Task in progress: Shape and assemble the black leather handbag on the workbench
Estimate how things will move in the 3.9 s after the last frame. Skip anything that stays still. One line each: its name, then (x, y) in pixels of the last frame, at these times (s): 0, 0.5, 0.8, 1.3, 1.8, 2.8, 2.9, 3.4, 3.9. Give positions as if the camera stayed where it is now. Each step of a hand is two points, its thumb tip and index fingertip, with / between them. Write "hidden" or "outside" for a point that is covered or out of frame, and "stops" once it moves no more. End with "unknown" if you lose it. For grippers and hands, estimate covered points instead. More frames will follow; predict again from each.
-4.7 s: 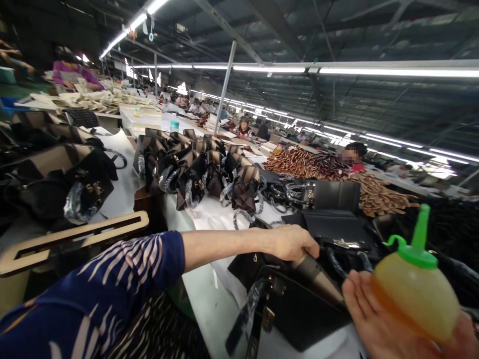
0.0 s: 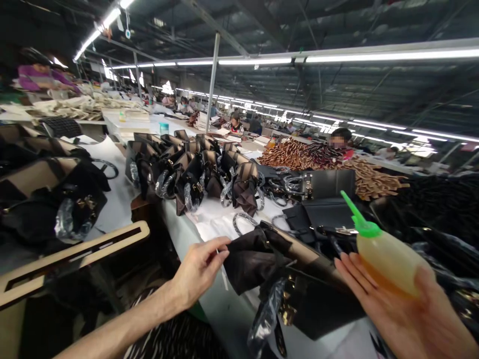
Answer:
glue squeeze bottle with green nozzle: (387, 259) (386, 259) (385, 259) (384, 257) (383, 256) (377, 255) (378, 256) (381, 254) (336, 235)
left hand: (227, 251)/(232, 245) (266, 269)/(263, 255) (288, 255)/(288, 256) (287, 256)/(268, 251) unknown

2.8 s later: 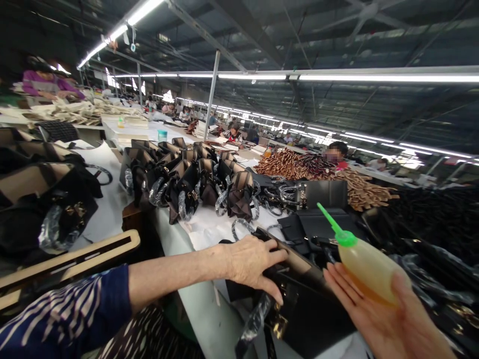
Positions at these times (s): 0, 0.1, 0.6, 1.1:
black leather handbag: (298, 294) (297, 296) (297, 299) (282, 294)
glue squeeze bottle with green nozzle: (367, 267) (367, 268) (370, 266) (327, 246)
left hand: (287, 311)/(284, 259) (292, 308)/(282, 257) (289, 308)/(270, 288) (263, 283)/(256, 262)
right hand: (381, 268)/(352, 257) (381, 268)/(355, 255) (380, 262)/(356, 251) (338, 242)/(318, 238)

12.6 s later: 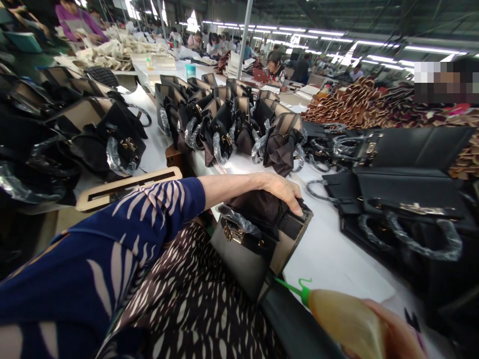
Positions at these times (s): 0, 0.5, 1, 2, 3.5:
black leather handbag: (258, 237) (287, 204) (273, 205) (261, 218) (260, 233)
glue squeeze bottle with green nozzle: hidden hidden (376, 282) (341, 249) (341, 264)
left hand: (302, 218)/(294, 216) (348, 184)/(338, 185) (322, 197)/(325, 194) (303, 214)/(311, 206) (281, 238)/(301, 226)

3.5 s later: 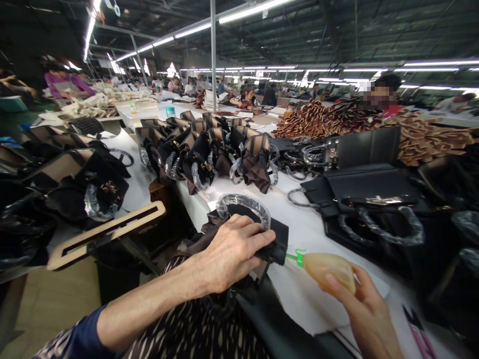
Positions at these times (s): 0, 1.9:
glue squeeze bottle with green nozzle: (328, 271) (327, 325)
right hand: (329, 270)/(335, 262) (330, 323)/(326, 303)

